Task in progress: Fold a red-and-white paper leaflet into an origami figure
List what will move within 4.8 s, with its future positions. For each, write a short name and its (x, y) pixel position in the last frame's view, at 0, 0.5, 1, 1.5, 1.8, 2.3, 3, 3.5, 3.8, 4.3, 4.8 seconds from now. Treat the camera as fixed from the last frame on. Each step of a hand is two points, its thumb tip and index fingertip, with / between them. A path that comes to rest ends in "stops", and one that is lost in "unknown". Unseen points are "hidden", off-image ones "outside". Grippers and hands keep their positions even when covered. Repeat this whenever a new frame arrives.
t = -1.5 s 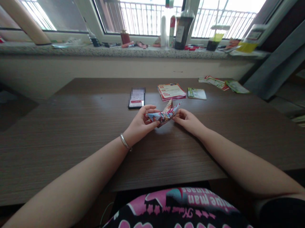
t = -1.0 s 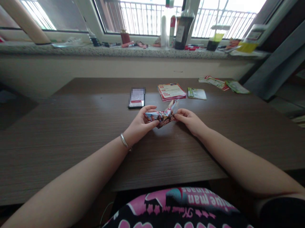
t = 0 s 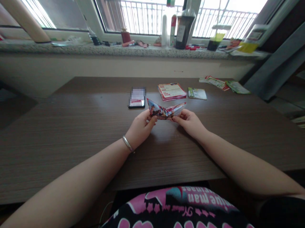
folded red-and-white paper leaflet: (165, 113) (167, 115) (166, 116) (165, 114) (165, 115) (164, 117) (165, 117) (164, 119) stops
left hand: (158, 117)/(158, 118) (162, 120)/(162, 120) (169, 123)/(165, 121) (167, 122)/(164, 124) (165, 124)/(164, 125) (164, 126)/(165, 126) (165, 125)/(163, 125) (164, 129)/(164, 128) (164, 124)/(164, 124) (162, 119)/(161, 119) (165, 122)/(163, 122)
right hand: (171, 118)/(174, 118) (170, 119)/(173, 121) (167, 122)/(170, 119) (168, 121)/(169, 116) (167, 122)/(167, 119) (165, 125)/(167, 123) (166, 124)/(167, 119) (165, 128)/(164, 122) (166, 127)/(165, 121) (167, 121)/(168, 119) (166, 123)/(169, 123)

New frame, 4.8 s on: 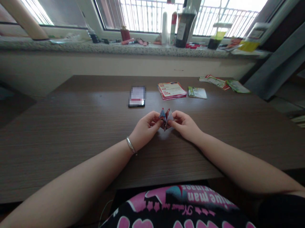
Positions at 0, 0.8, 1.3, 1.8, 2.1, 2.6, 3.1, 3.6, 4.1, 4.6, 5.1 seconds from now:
folded red-and-white paper leaflet: (166, 118) (166, 122) (166, 125) (166, 125) (167, 126) (167, 127) (165, 123) (166, 121) (166, 123) stops
left hand: (165, 122)/(164, 121) (163, 121)/(162, 120) (163, 124)/(164, 124) (162, 123)/(163, 125) (164, 127)/(166, 128) (165, 127)/(166, 126) (166, 124)/(165, 121) (166, 125)/(168, 117) (162, 127)/(164, 115) (165, 136)/(174, 131) (166, 140)/(173, 131)
right hand: (166, 122)/(169, 122) (169, 123)/(171, 122) (169, 126)/(169, 125) (169, 125)/(169, 124) (169, 129)/(169, 127) (170, 127)/(170, 127) (166, 125)/(168, 123) (164, 123)/(170, 121) (166, 122)/(170, 118) (169, 120)/(170, 119) (170, 120)/(171, 118)

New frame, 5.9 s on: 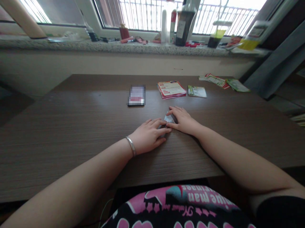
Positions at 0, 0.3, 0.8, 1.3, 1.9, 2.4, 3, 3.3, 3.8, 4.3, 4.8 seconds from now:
left hand: (164, 140)/(171, 132) (163, 140)/(171, 131) (164, 139)/(171, 132) (164, 139)/(171, 131) (164, 139)/(172, 131) (164, 139)/(172, 131) (163, 139)/(169, 131) (162, 138)/(169, 130) (163, 139)/(169, 129) (164, 136)/(169, 125) (163, 131)/(164, 124)
right hand: (167, 125)/(167, 116) (166, 121)/(169, 112) (166, 113)/(170, 112) (169, 123)/(171, 113) (167, 123)/(170, 111) (165, 115)/(169, 106) (165, 108)/(169, 105) (166, 119)/(169, 104) (169, 127)/(173, 111) (169, 131)/(172, 112) (169, 134)/(166, 121)

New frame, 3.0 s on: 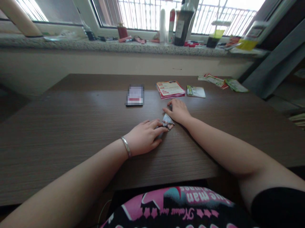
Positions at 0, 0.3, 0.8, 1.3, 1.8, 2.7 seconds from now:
folded red-and-white paper leaflet: (167, 122) (166, 121) (167, 121) (168, 122) (164, 127) (162, 131)
left hand: (161, 140)/(168, 131) (161, 139)/(167, 130) (162, 140)/(168, 130) (163, 137)/(168, 125) (162, 132)/(163, 124) (159, 136)/(158, 131)
right hand: (164, 108)/(168, 105) (165, 119)/(168, 104) (168, 128)/(172, 111) (168, 132)/(171, 112) (168, 134)/(165, 121) (170, 134)/(168, 131)

